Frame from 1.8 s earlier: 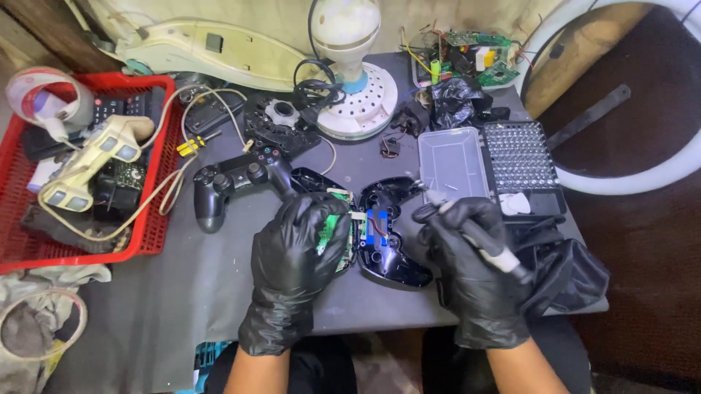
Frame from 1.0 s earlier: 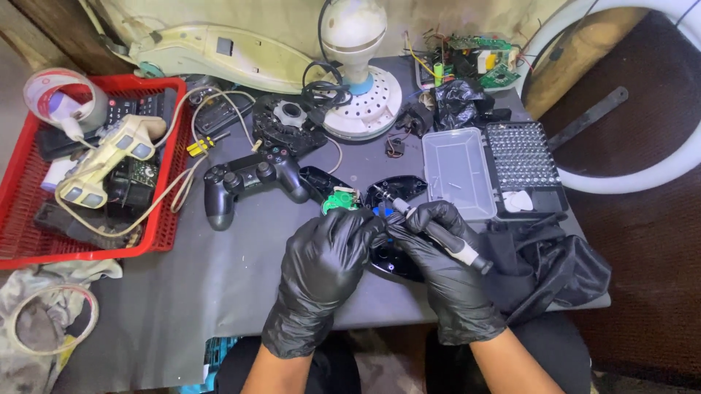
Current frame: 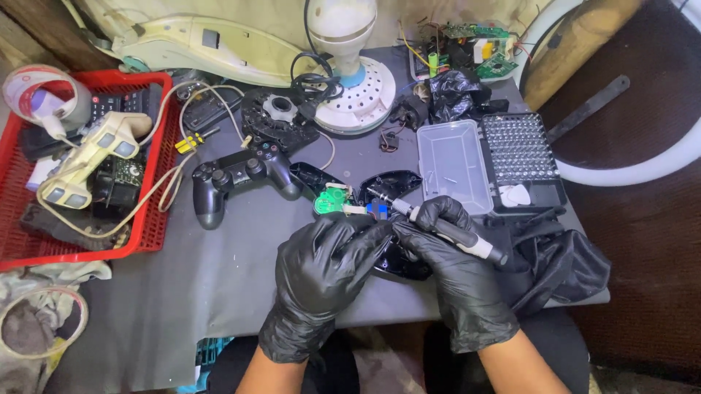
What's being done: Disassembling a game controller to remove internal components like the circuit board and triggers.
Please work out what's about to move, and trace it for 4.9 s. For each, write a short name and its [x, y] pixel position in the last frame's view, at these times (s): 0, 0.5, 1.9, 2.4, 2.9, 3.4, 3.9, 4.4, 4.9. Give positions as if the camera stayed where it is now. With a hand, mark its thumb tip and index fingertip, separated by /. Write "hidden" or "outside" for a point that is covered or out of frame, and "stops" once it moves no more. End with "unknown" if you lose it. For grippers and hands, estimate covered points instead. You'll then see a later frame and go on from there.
white and grey precision screwdriver: [444, 228] [469, 223] [472, 236] [476, 252] [450, 240] [440, 214] [437, 216] [438, 211] [440, 210]
left hand: [378, 234]/[381, 222] [368, 228]/[364, 215] [379, 235]/[373, 221] [383, 237]/[373, 222] [350, 226]/[348, 216] [351, 218]/[348, 210] [350, 214]/[345, 206] [355, 217]/[350, 209] [361, 222]/[352, 208]
right hand: [398, 233]/[424, 223] [418, 223]/[438, 219] [451, 222]/[449, 241] [465, 227]/[455, 252] [433, 227]/[435, 226] [418, 216]/[418, 217] [424, 213]/[422, 214] [434, 206]/[428, 206] [443, 199]/[436, 199]

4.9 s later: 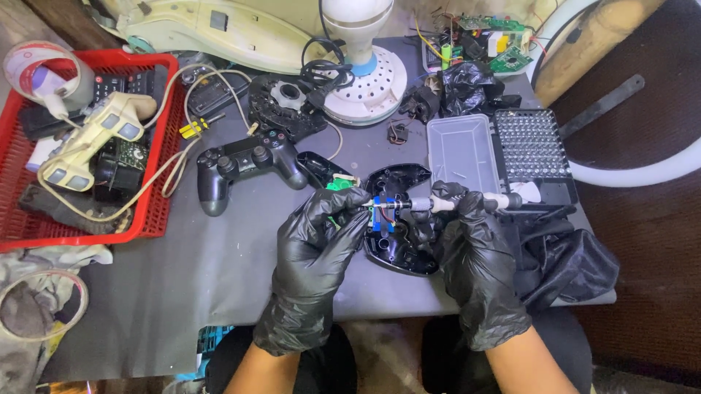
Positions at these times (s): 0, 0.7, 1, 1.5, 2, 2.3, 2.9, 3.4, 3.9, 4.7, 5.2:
white and grey precision screwdriver: [449, 204] [448, 212] [450, 210] [463, 203] [466, 200] [465, 200] [448, 184] [450, 191] [447, 192] [442, 197] [444, 200]
left hand: [372, 212]/[363, 198] [365, 209]/[361, 202] [368, 211]/[363, 199] [343, 212]/[330, 187] [352, 223]/[353, 212] [362, 251]/[370, 210] [375, 237]/[370, 217] [339, 217]/[342, 205] [341, 198]/[333, 202] [362, 209]/[343, 208] [372, 215]/[349, 204]
right hand: [453, 192]/[445, 192] [454, 199]/[444, 197] [461, 195]/[449, 192] [478, 188]/[464, 184] [448, 187]/[450, 179] [454, 191]/[442, 189] [442, 182]/[435, 179] [448, 193]/[442, 192] [444, 196]/[440, 195] [439, 191]/[423, 192] [436, 190]/[416, 191]

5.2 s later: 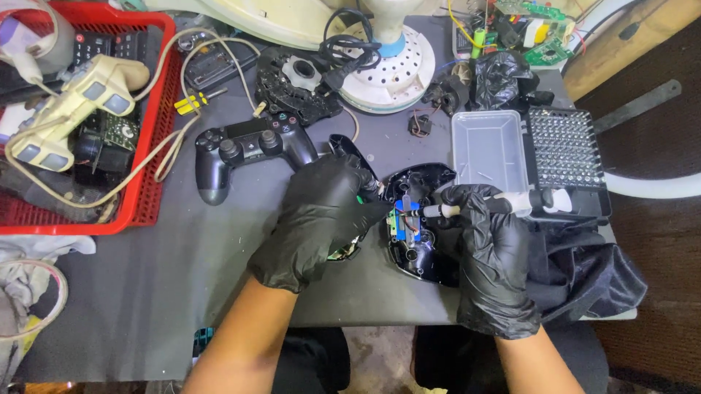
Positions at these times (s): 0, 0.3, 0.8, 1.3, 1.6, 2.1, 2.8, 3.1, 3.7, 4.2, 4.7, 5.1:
white and grey precision screwdriver: [476, 207] [473, 205] [472, 201] [462, 198] [459, 197] [448, 189] [426, 190] [430, 181] [443, 177] [433, 171] [427, 183] [426, 194]
left hand: [386, 213]/[360, 199] [400, 212]/[355, 207] [414, 200]/[359, 207] [400, 206]/[356, 207] [397, 206]/[357, 206] [389, 208]/[357, 206] [390, 212]/[356, 206] [391, 209]/[361, 204] [382, 210]/[364, 206] [384, 209]/[369, 207] [380, 206]/[371, 200] [365, 202]/[364, 195]
right hand: [469, 195]/[444, 194] [466, 200]/[448, 200] [464, 202]/[452, 198] [438, 198]/[457, 200] [439, 201]/[449, 201] [431, 200]/[439, 197] [411, 204]/[417, 191] [415, 197]/[413, 189] [411, 187]/[415, 193] [418, 187]/[428, 189] [410, 194]/[419, 184] [393, 203]/[415, 193]

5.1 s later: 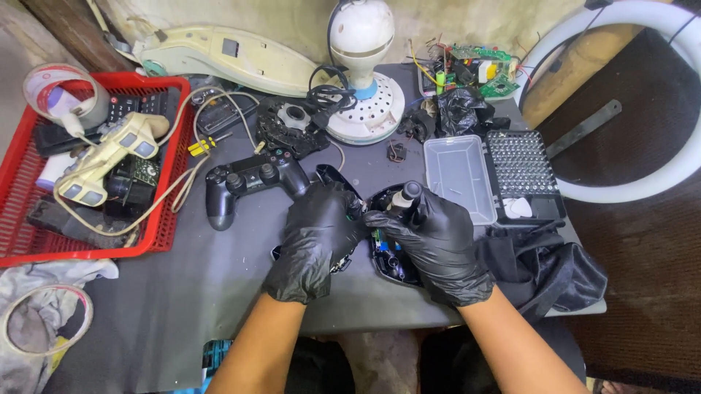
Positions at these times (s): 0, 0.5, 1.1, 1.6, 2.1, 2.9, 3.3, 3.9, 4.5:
white and grey precision screwdriver: [398, 206] [403, 199] [401, 197] [398, 203] [403, 200] [399, 201] [397, 196] [397, 193] [392, 192]
left hand: [353, 220]/[352, 214] [364, 222]/[357, 216] [365, 222]/[354, 214] [363, 222]/[356, 214] [360, 218]/[356, 213] [361, 217]/[348, 203] [373, 220]/[347, 205] [380, 195]/[374, 181] [410, 199]/[404, 173]
right hand: [371, 215]/[389, 205] [375, 208]/[392, 211] [371, 200]/[390, 205] [381, 205]/[395, 205] [387, 196]/[399, 204] [390, 226]/[395, 202] [373, 215]/[382, 208] [378, 235]/[392, 196] [382, 219]/[394, 189]

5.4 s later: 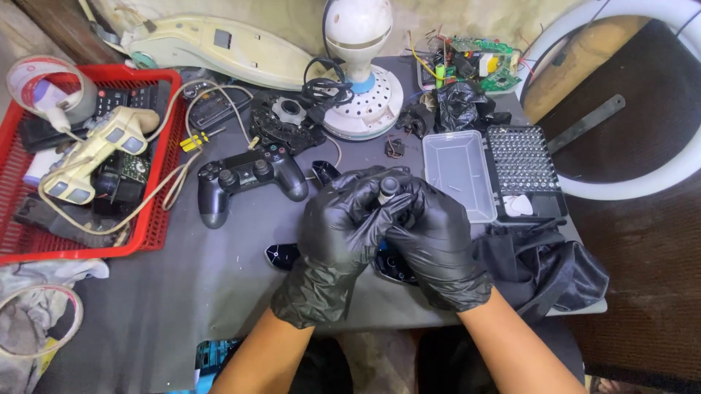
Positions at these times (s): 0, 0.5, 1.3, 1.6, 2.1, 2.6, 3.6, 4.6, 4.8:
white and grey precision screwdriver: [387, 195] [386, 194] [390, 198] [389, 197] [390, 199] [397, 197] [419, 200] [428, 184] [428, 186]
left hand: [400, 185]/[399, 177] [405, 194]/[394, 175] [394, 194]/[393, 173] [404, 191]/[409, 175] [413, 190]/[415, 177] [369, 194]/[376, 175] [345, 224]/[349, 212] [363, 236]/[343, 213] [371, 242]/[353, 233]
right hand: [376, 208]/[380, 187] [380, 204]/[384, 198] [384, 222]/[395, 184] [371, 228]/[376, 195] [362, 217]/[373, 186] [368, 212]/[391, 186] [382, 201]/[403, 194] [399, 178]/[403, 170] [394, 183]/[399, 174]

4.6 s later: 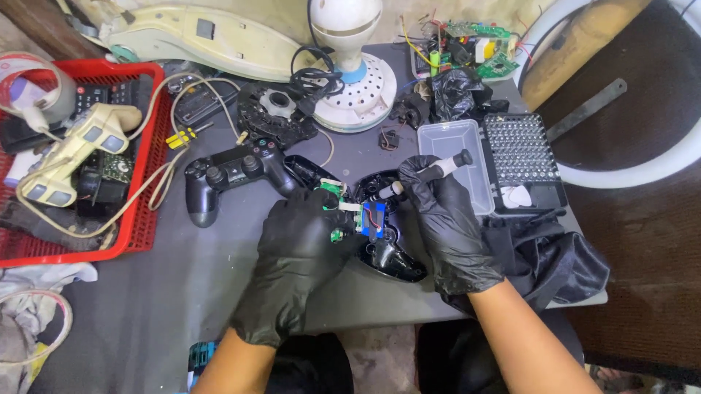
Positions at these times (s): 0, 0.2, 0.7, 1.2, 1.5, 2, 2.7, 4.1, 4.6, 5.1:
white and grey precision screwdriver: [422, 177] [421, 179] [435, 175] [383, 199] [379, 202] [376, 200] [377, 202] [380, 207] [379, 208] [378, 201]
left hand: [356, 232]/[335, 209] [365, 238]/[346, 229] [329, 224]/[332, 214] [337, 213]/[332, 209] [340, 194]/[332, 197] [345, 221]/[338, 200] [364, 227]/[344, 203] [367, 232]/[351, 197] [344, 223]/[345, 209] [345, 220]/[344, 200]
right hand: [391, 171]/[395, 163] [386, 177]/[392, 167] [376, 186]/[383, 173] [367, 198]/[367, 187] [369, 201]/[367, 193] [358, 206]/[366, 202] [373, 208]/[371, 202] [369, 210]/[380, 216] [364, 216]/[364, 207] [354, 220]/[370, 210]

